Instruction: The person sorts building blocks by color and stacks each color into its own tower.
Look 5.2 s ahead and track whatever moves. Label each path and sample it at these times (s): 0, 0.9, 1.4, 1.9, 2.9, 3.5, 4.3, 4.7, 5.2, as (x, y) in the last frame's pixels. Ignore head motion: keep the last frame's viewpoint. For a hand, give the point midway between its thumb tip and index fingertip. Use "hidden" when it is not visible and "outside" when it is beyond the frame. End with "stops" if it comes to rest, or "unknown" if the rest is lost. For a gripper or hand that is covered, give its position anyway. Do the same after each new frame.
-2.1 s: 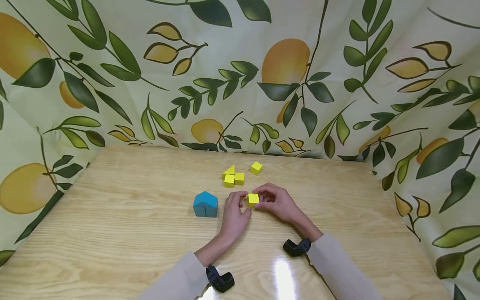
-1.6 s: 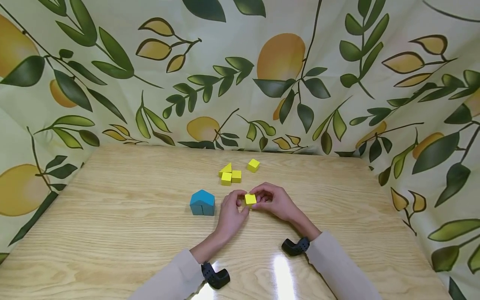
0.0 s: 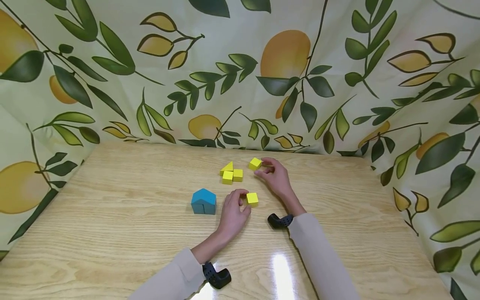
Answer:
yellow cube block: (256, 164) (256, 165) (259, 171) (261, 183) (262, 198) stops
right hand: (260, 166) (260, 166) (262, 170) (265, 183) (265, 199) (265, 200) (265, 200) (268, 189) (256, 178)

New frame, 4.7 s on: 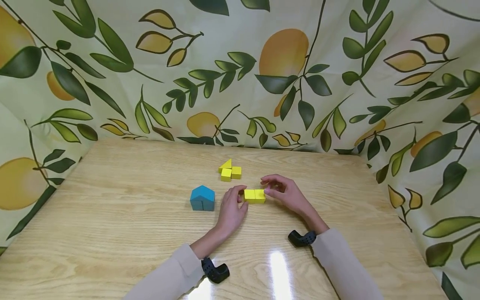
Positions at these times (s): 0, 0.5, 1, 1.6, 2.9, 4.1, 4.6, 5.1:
yellow cube block: (236, 172) (236, 172) (236, 172) (236, 172) (251, 177) (250, 191) stops
right hand: (266, 186) (254, 176) (247, 173) (241, 173) (255, 177) (254, 192) stops

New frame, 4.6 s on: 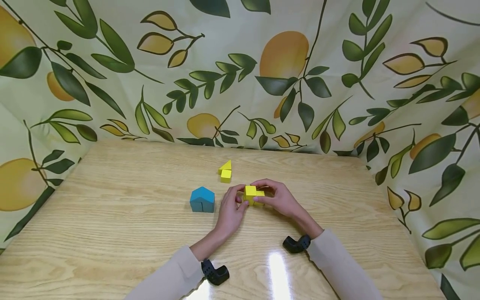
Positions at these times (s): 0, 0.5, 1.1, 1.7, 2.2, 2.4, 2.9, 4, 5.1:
yellow cube block: (226, 176) (226, 176) (226, 176) (226, 176) (226, 176) (226, 176) (226, 176) (241, 175) (247, 172)
right hand: (255, 193) (255, 193) (255, 194) (258, 183) (248, 173) (241, 174) (231, 175) (244, 177) (250, 172)

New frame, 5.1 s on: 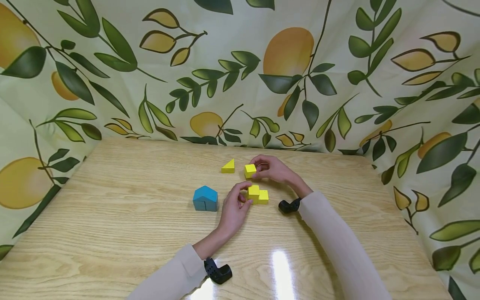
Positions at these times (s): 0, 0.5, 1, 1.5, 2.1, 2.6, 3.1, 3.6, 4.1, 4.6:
yellow cube block: (250, 171) (261, 175) (268, 185) (267, 191) stops
right hand: (253, 172) (265, 175) (272, 186) (271, 192) (269, 194) (268, 194) (271, 179) (253, 172) (242, 167) (237, 169)

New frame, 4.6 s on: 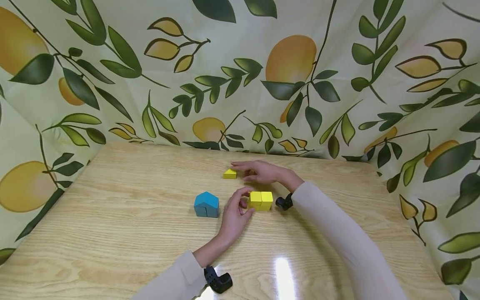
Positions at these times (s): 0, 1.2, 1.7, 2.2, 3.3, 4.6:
yellow triangular block: (230, 173) (262, 180) (272, 183) (273, 183) (275, 183) (262, 196)
right hand: (239, 174) (272, 178) (282, 186) (277, 189) (280, 183) (266, 196)

